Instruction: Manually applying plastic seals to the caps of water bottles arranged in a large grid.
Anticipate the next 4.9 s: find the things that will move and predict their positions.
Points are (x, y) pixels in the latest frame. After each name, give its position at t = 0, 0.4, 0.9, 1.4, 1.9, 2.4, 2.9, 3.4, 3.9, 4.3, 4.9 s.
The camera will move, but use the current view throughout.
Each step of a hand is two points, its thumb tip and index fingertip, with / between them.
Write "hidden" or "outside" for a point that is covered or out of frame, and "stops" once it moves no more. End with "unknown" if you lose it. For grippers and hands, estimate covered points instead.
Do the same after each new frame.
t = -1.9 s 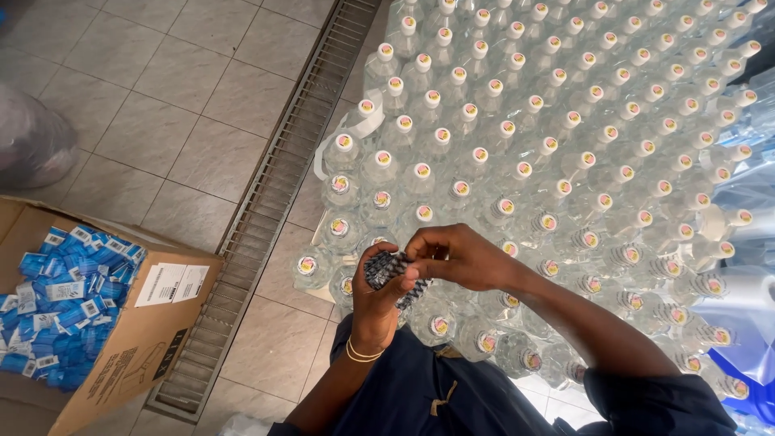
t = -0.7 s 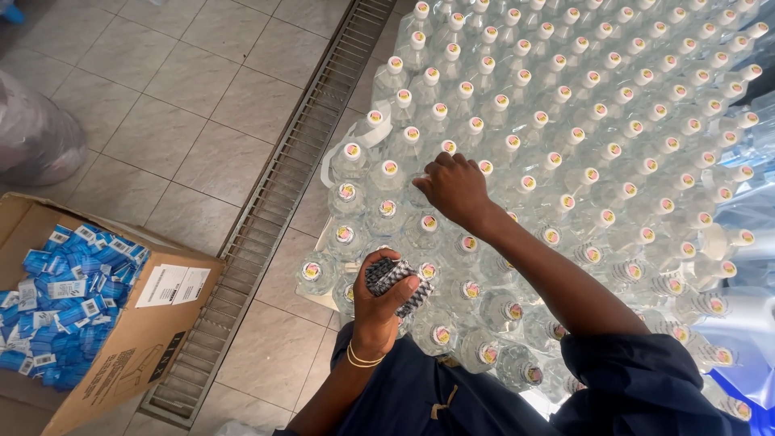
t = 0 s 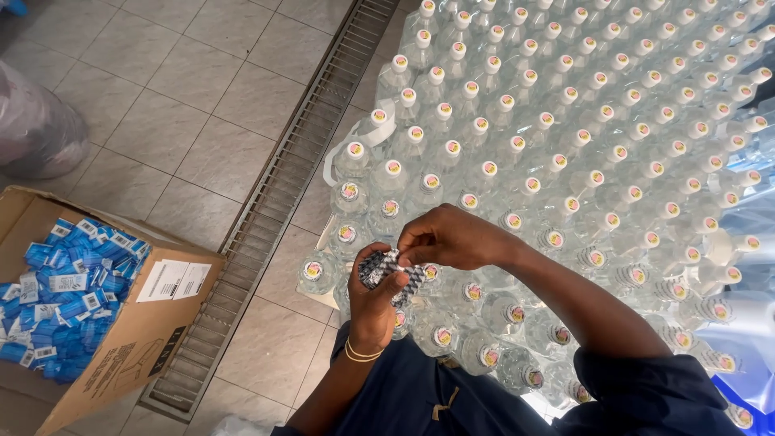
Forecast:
bundle of black-and-white printed plastic seals: (389, 276) (382, 274) (384, 276) (382, 275) (382, 276) (381, 272) (367, 264) (366, 271) (357, 272) (354, 270) (388, 256)
clear printed plastic cap seal: (394, 258) (396, 246) (399, 147) (392, 160) (393, 171) stops
clear printed plastic cap seal: hidden hidden hidden hidden hidden hidden (369, 247) (369, 133) (355, 147) stops
left hand: (408, 273)/(386, 248) (400, 266)/(379, 249) (402, 271)/(383, 254) (400, 270)/(382, 254) (400, 270)/(383, 254) (399, 265)/(380, 249) (382, 263)/(359, 242) (383, 263)/(362, 249) (372, 264)/(353, 247) (369, 262)/(351, 245) (408, 254)/(385, 231)
right hand: (401, 261)/(403, 261) (401, 227)/(400, 232) (398, 138)/(415, 145) (388, 145)/(408, 156) (386, 168)/(397, 162) (396, 182)/(388, 158) (375, 251)/(375, 246) (368, 125)/(383, 135) (351, 140)/(378, 142) (345, 163)/(366, 148) (412, 234)/(404, 236)

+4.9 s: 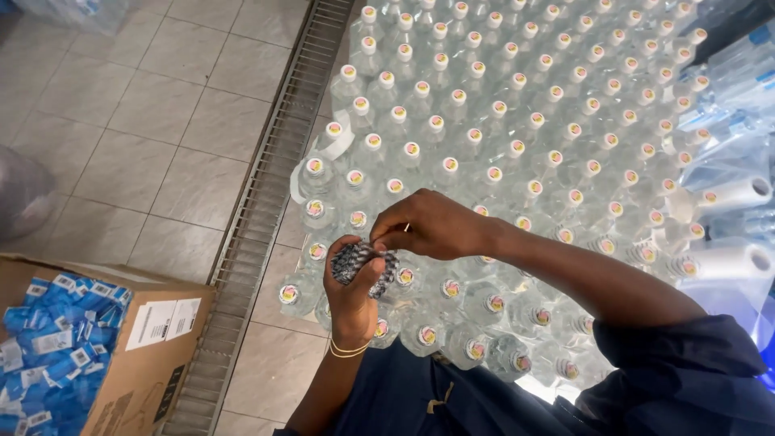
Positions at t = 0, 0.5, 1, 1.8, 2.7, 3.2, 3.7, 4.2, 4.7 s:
bundle of black-and-white printed plastic seals: (361, 266) (370, 265) (352, 273) (345, 272) (346, 271) (345, 271) (351, 271) (350, 272) (361, 263)
clear printed plastic cap seal: hidden (382, 247) (348, 111) (335, 132) (337, 131) (332, 118) (381, 128) (377, 145) (372, 143)
left hand: (379, 262)/(355, 241) (391, 261)/(365, 243) (368, 264)/(348, 251) (358, 263)/(340, 250) (360, 262)/(341, 249) (358, 262)/(341, 248) (368, 263)/(350, 248) (366, 265)/(348, 249) (377, 264)/(356, 242)
right hand: (376, 243)/(369, 246) (385, 246)/(382, 243) (346, 106)/(354, 111) (328, 135)/(345, 131) (362, 143)/(341, 120) (344, 120)/(338, 110) (382, 127)/(387, 130) (370, 153)/(385, 143) (362, 230)/(364, 228)

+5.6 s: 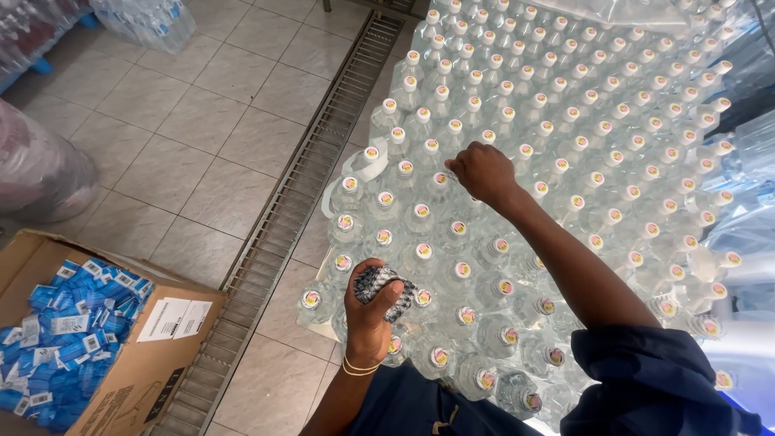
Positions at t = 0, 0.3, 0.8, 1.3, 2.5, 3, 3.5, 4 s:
bundle of black-and-white printed plastic seals: (381, 291) (383, 289) (386, 284) (390, 286) (409, 286) (419, 285) (418, 292) (434, 293)
clear printed plastic cap seal: hidden hidden hidden (420, 250) (473, 197) stops
clear printed plastic cap seal: hidden hidden hidden hidden hidden (450, 271) (528, 203) (503, 208)
left hand: (399, 286)/(381, 267) (400, 285)/(382, 267) (400, 283)/(383, 261) (408, 281)/(388, 263) (424, 283)/(409, 264) (437, 285)/(418, 263) (436, 291)/(420, 270) (450, 291)/(437, 270)
right hand: (450, 160)/(476, 180) (436, 170)/(462, 186) (414, 188)/(419, 194) (420, 248)/(415, 245) (461, 197)/(478, 177) (447, 259)/(443, 258) (532, 191)/(555, 214) (502, 204)/(513, 215)

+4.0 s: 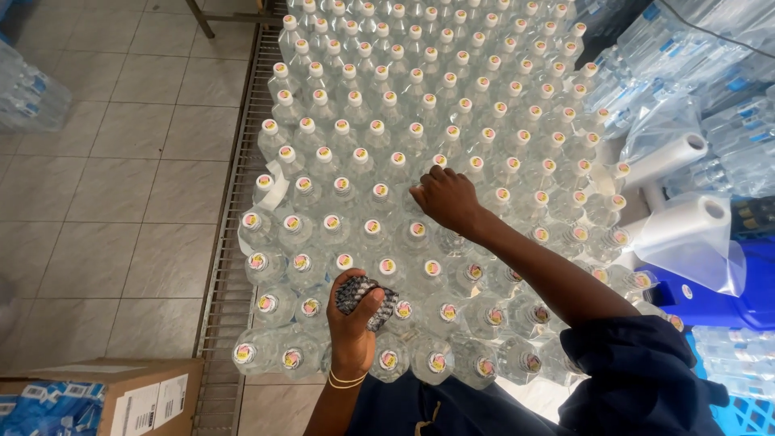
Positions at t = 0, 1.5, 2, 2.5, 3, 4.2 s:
bundle of black-and-white printed plastic seals: (366, 300) (393, 278) (396, 279) (395, 282) (389, 284) (392, 294)
clear printed plastic cap seal: hidden hidden (420, 254) (450, 230) (472, 176) (461, 194)
left hand: (380, 294)/(363, 277) (412, 271)/(392, 256) (416, 276)/(397, 257) (416, 277)/(396, 260) (408, 279)/(388, 261) (408, 290)/(391, 271)
right hand: (414, 187)/(430, 193) (428, 221)/(421, 226) (421, 256)/(418, 254) (449, 219)/(443, 226) (475, 168)/(481, 181) (451, 205)/(461, 189)

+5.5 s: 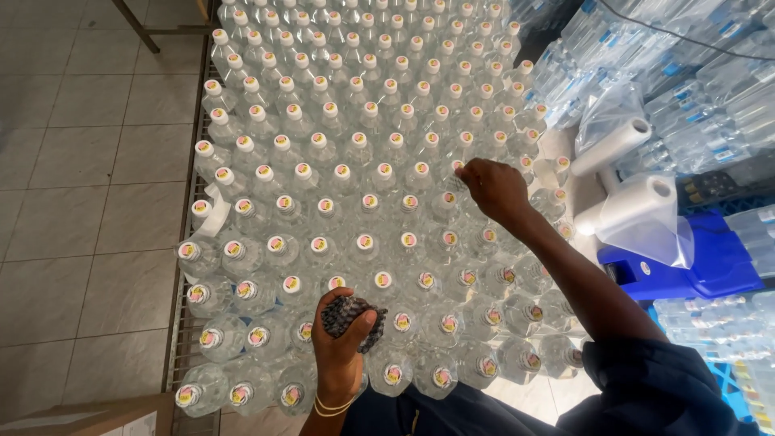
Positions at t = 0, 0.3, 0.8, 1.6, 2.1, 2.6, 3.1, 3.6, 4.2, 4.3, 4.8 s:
bundle of black-and-white printed plastic seals: (352, 320) (353, 319) (350, 320) (353, 322) (354, 324) (380, 322) (375, 327) (369, 324) (376, 324) (376, 326) (389, 321)
clear printed plastic cap seal: (459, 178) (450, 196) (460, 191) (449, 201) hidden hidden hidden hidden hidden hidden hidden
clear printed plastic cap seal: hidden hidden hidden hidden hidden (395, 314) (449, 245) (486, 199) (485, 202) (484, 202) hidden
left hand: (370, 315)/(351, 295) (370, 314)/(352, 293) (368, 314)/(349, 295) (370, 316)/(353, 297) (372, 318)/(355, 298) (403, 328)/(382, 297) (397, 324)/(379, 302) (389, 321)/(372, 299) (393, 321)/(378, 299) (394, 322)/(378, 300) (409, 326)/(391, 297)
right hand: (459, 168)/(472, 188) (452, 184)/(459, 202) (463, 179)/(484, 202) (436, 207)/(450, 196) (421, 220)/(397, 199) (396, 318)/(401, 312) (464, 241)/(458, 242) (489, 186)/(493, 204) (475, 207)/(485, 196) (472, 210)/(485, 196) (423, 292)/(419, 287)

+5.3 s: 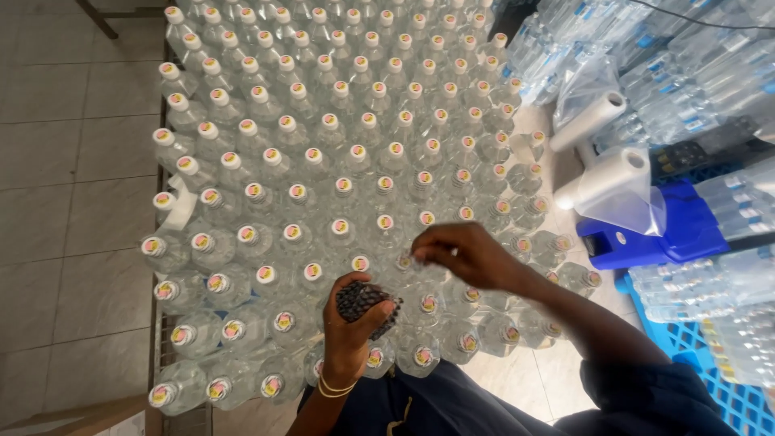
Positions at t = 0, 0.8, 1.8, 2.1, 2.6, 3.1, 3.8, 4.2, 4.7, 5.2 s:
bundle of black-and-white printed plastic seals: (367, 306) (360, 307) (360, 311) (361, 312) (377, 303) (378, 304) (362, 309) (366, 313) (408, 324) (445, 318)
clear printed plastic cap seal: (407, 260) (507, 165) (502, 171) (499, 171) hidden hidden hidden hidden hidden hidden
clear printed plastic cap seal: hidden hidden hidden hidden hidden (411, 293) (536, 166) (533, 173) hidden hidden
left hand: (389, 304)/(370, 280) (379, 303)/(362, 280) (379, 306)/(364, 284) (380, 308)/(365, 285) (398, 307)/(379, 278) (403, 308)/(382, 279) (382, 306)/(365, 284) (385, 309)/(366, 287) (429, 324)/(401, 297) (479, 327)/(442, 292)
right hand: (418, 257)/(412, 258) (507, 154)/(531, 177) (494, 180)/(506, 169) (494, 182)/(496, 169) (432, 240)/(430, 244) (408, 284)/(400, 283) (540, 157)/(540, 175) (521, 174)/(534, 165) (503, 196)/(500, 182) (482, 311)/(466, 307)

